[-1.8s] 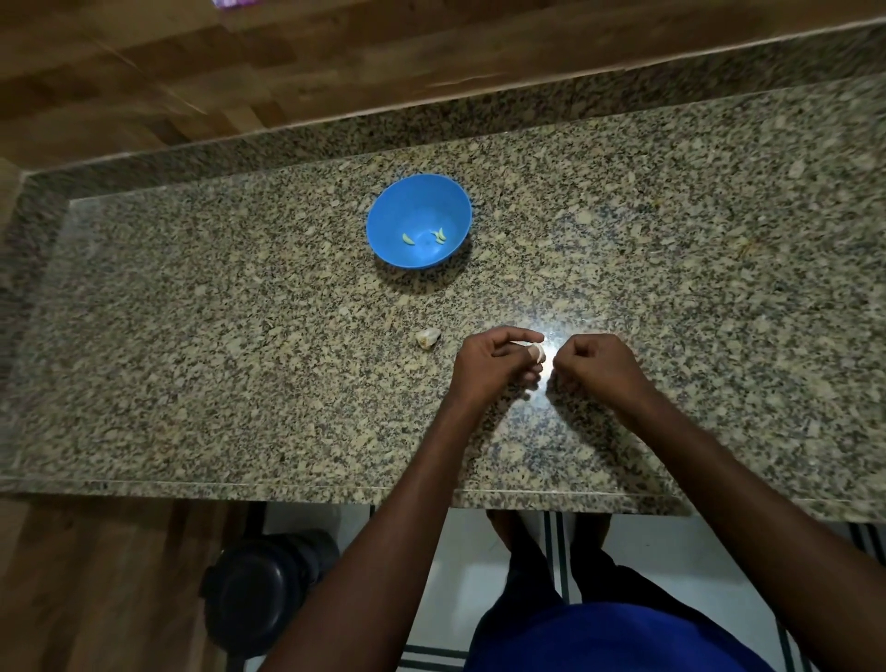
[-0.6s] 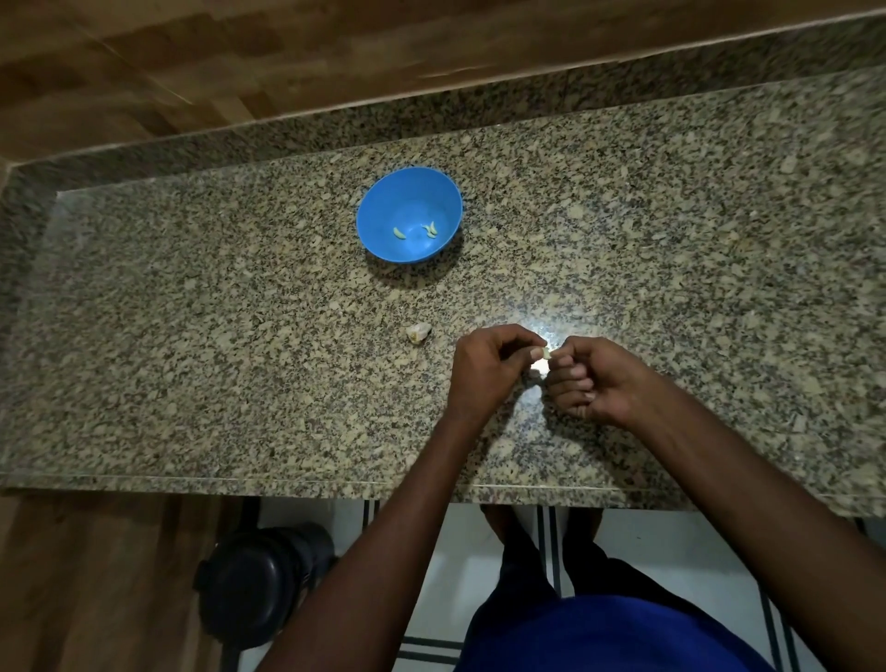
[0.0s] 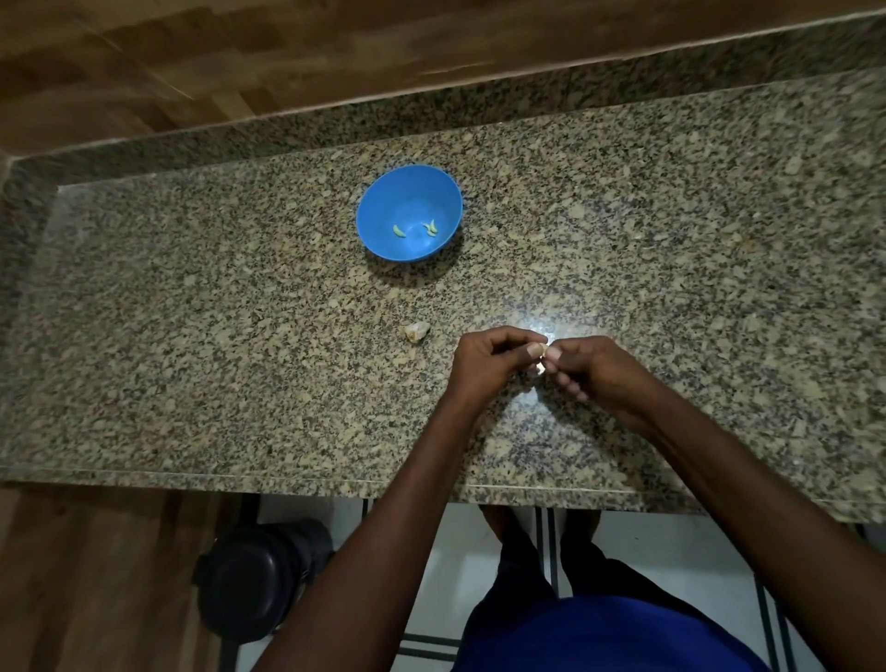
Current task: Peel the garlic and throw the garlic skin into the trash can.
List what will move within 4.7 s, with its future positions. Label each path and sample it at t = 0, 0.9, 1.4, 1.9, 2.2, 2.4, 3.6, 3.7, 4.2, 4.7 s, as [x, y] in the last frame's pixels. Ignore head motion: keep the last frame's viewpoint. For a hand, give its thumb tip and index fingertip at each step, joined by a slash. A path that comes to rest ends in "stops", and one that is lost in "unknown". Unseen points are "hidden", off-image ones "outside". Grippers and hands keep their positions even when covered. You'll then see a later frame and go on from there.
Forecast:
right hand: [547, 354]/[549, 374] [541, 350]/[548, 364] [545, 354]/[540, 373] [547, 359]/[546, 370] [548, 372]/[549, 385] [547, 371]/[541, 384] [551, 362]/[547, 373] stops

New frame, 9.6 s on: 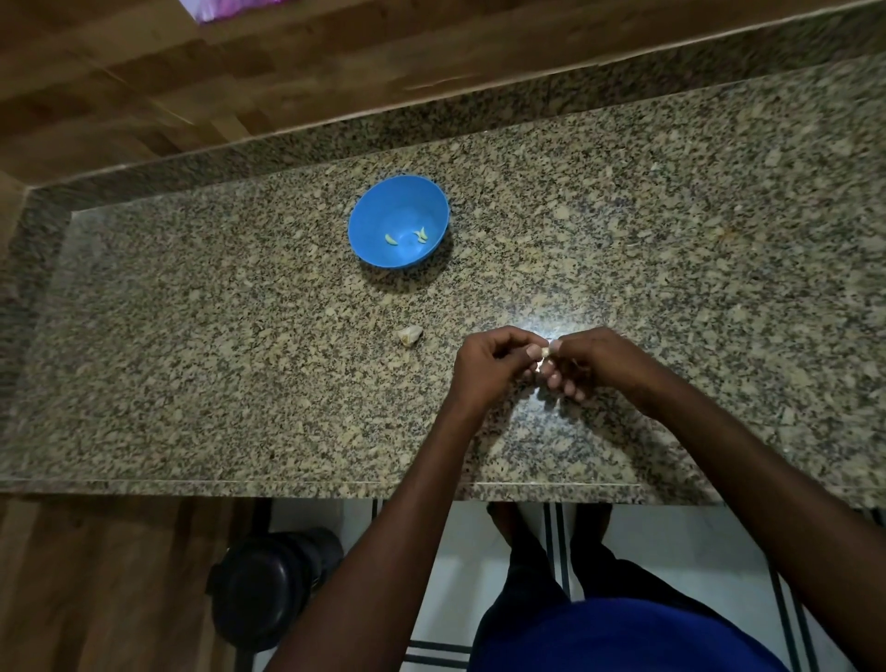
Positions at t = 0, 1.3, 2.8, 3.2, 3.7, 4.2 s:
garlic clove: [544, 352] [545, 357] [547, 358] [553, 348] [518, 314] [520, 309]
garlic skin: hidden hidden hidden [549, 375] [571, 363] [588, 364]
left hand: [533, 353]/[540, 348] [532, 360]/[539, 353] [537, 362]/[543, 359] [542, 359]/[545, 348] [516, 309]/[518, 312] [561, 370]/[549, 332]
right hand: [552, 348]/[544, 375] [550, 358]/[548, 381] [552, 361]/[547, 382] [556, 348]/[560, 375] [579, 352]/[568, 362] [589, 363]/[586, 356]

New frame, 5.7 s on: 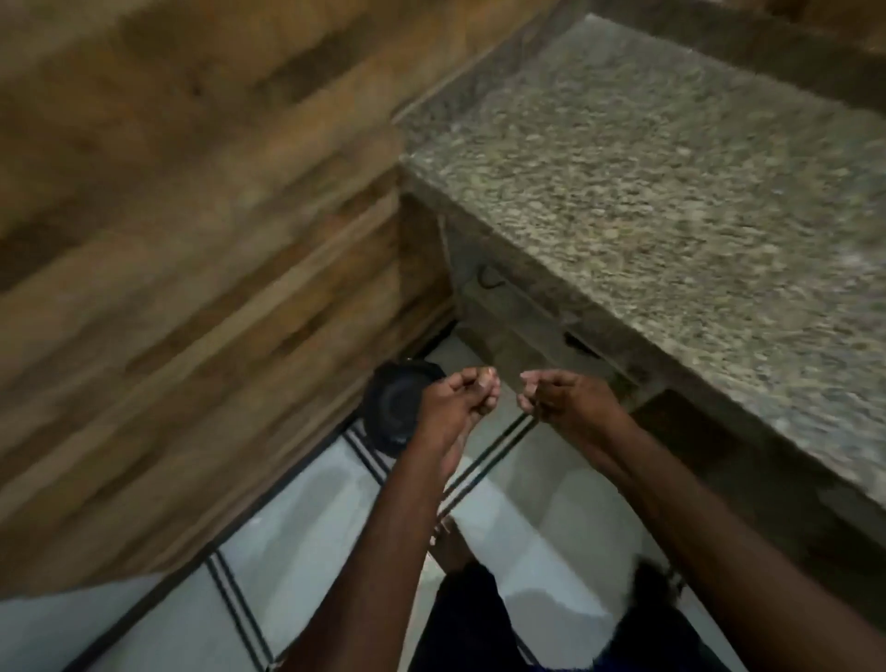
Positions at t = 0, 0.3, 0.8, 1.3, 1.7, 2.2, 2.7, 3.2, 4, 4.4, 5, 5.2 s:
garlic skin: [527, 392] [391, 378] [389, 394] [421, 407] [413, 403] hidden hidden hidden hidden hidden hidden hidden
left hand: [490, 384]/[495, 377] [362, 381]/[367, 375] [353, 405]/[358, 403] [398, 416]/[401, 411] [412, 417]/[404, 414] [402, 362]/[410, 359] [663, 371]/[689, 371] outside outside outside outside outside
right hand: [527, 390]/[521, 381] [392, 378]/[386, 369] [388, 393]/[391, 395] [415, 403]/[426, 402] [418, 388]/[427, 402] [424, 350]/[429, 371] [730, 377]/[712, 383] outside outside outside outside outside

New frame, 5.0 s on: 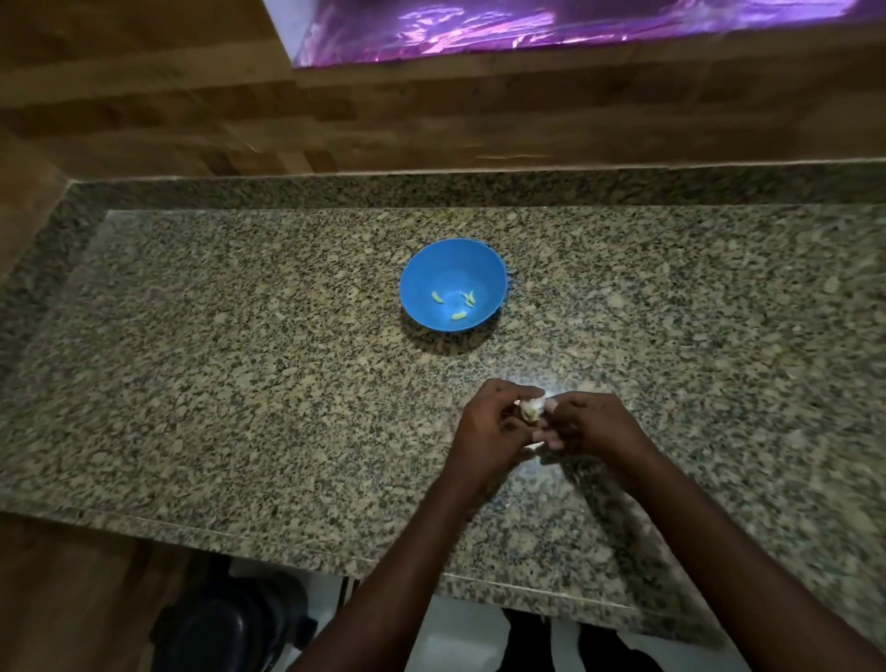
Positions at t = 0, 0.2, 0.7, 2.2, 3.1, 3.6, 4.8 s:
garlic bulb: [532, 410] [563, 416] [581, 418] [514, 415] [515, 431] stops
garlic clove: hidden hidden hidden [565, 424] [627, 451] [655, 453] hidden
left hand: [535, 431]/[540, 397] [552, 422]/[561, 391] [579, 430]/[585, 404] [518, 427]/[522, 401] [580, 472]/[571, 425] [586, 476]/[572, 422] [591, 486]/[574, 426]
right hand: [546, 407]/[543, 422] [577, 415]/[569, 416] [591, 425]/[584, 419] [564, 430]/[569, 435] [627, 455]/[625, 456] [644, 458]/[647, 458] [633, 461]/[640, 470]

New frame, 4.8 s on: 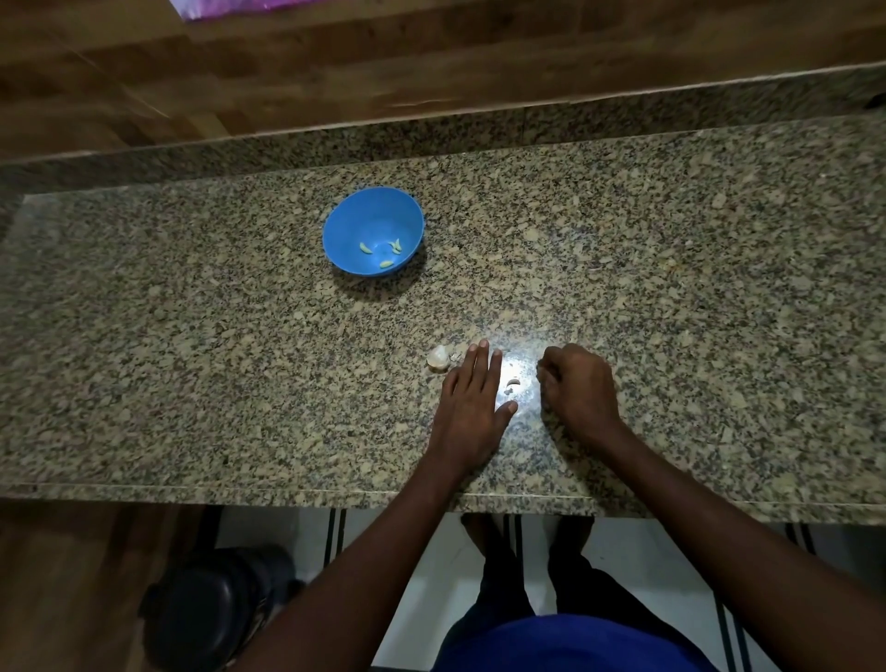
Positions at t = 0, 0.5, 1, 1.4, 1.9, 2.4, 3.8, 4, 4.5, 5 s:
left hand: [512, 399]/[495, 350] [513, 401]/[494, 352] [514, 402]/[494, 351] [515, 398]/[494, 349] [535, 358]/[533, 354] [547, 359]/[545, 357] [525, 361]/[512, 361] [523, 361]/[530, 354] [532, 348]/[527, 345] [530, 347]/[530, 342]
right hand: [547, 373]/[552, 379] [545, 375]/[546, 382] [545, 381]/[543, 382] [523, 379]/[531, 384] [545, 354]/[548, 368] [563, 359]/[572, 363] [551, 359]/[547, 383] [551, 358]/[551, 380] [550, 348]/[542, 372] [548, 341]/[544, 370]

